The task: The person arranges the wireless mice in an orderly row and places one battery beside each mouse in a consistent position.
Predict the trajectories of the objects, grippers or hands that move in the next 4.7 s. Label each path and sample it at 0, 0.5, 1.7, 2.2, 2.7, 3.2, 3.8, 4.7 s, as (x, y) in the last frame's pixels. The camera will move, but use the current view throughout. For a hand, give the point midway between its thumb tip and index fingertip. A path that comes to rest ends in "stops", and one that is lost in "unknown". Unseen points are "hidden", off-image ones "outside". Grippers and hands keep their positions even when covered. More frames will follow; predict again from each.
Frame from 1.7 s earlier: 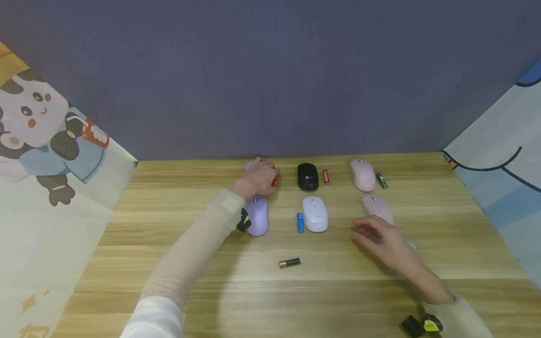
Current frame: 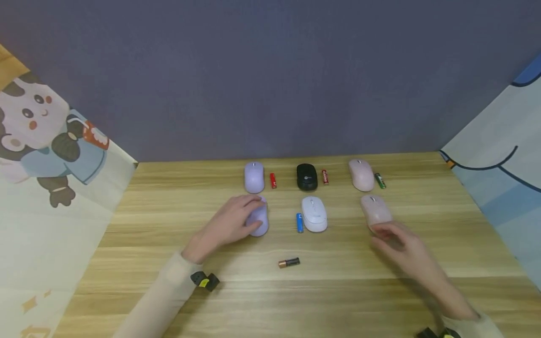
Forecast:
pale gray battery: (410, 244) (410, 244) (403, 240) (403, 240) (403, 237) (402, 224) (395, 209) (393, 209)
right hand: (378, 237) (391, 239) (402, 239) (403, 241) (405, 239) (406, 228) (402, 210) (400, 209)

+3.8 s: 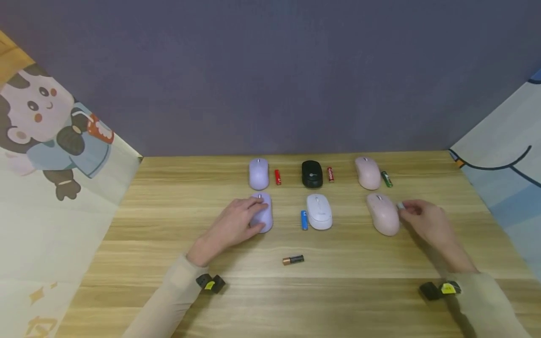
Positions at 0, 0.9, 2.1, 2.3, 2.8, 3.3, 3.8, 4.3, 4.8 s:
pale gray battery: (403, 209) (401, 210) (400, 210) (401, 210) (421, 209) stops
right hand: (409, 210) (407, 209) (406, 209) (407, 207) (397, 203) (356, 217) (333, 231) (391, 196) (427, 202)

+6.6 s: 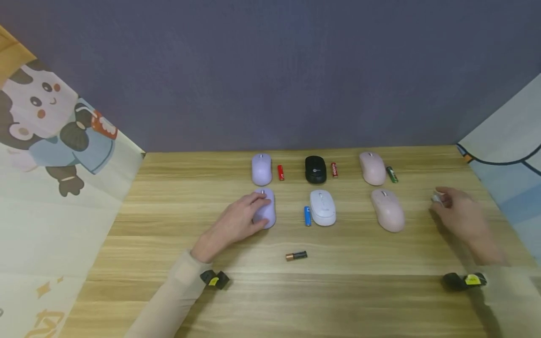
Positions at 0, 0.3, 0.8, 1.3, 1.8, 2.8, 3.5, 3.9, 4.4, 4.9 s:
pale gray battery: (439, 199) (416, 201) (408, 205) (408, 205) (408, 206) (410, 210) stops
right hand: (442, 197) (418, 203) (410, 206) (410, 206) (410, 206) (413, 200) (370, 210) (347, 221) (319, 239) (301, 255)

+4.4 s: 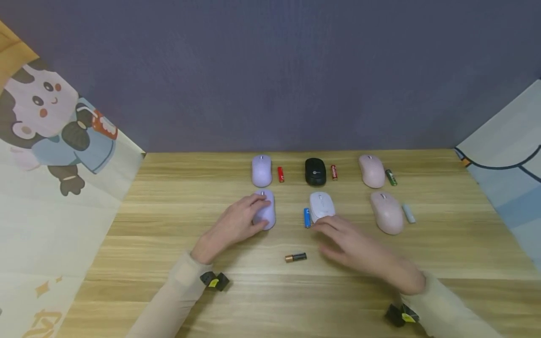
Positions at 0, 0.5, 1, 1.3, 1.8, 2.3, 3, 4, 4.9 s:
black and copper battery: (296, 257) (296, 257) (295, 258) (295, 259) (294, 260) (302, 251) (327, 217) (346, 203) (341, 208)
right hand: (318, 241) (301, 256) (294, 263) (293, 264) (290, 267) (296, 257) (322, 219) (345, 202) (344, 201)

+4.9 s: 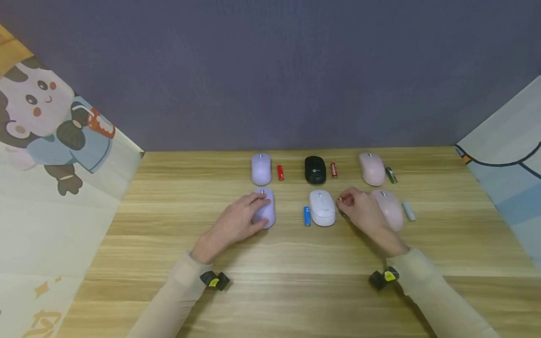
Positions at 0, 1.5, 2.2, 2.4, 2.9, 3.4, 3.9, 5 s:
blue battery: (307, 216) (307, 216) (307, 216) (307, 216) (307, 216) (307, 216) (307, 216) (298, 210)
right hand: (344, 200) (345, 197) (360, 198) (366, 197) (381, 200) (386, 202) stops

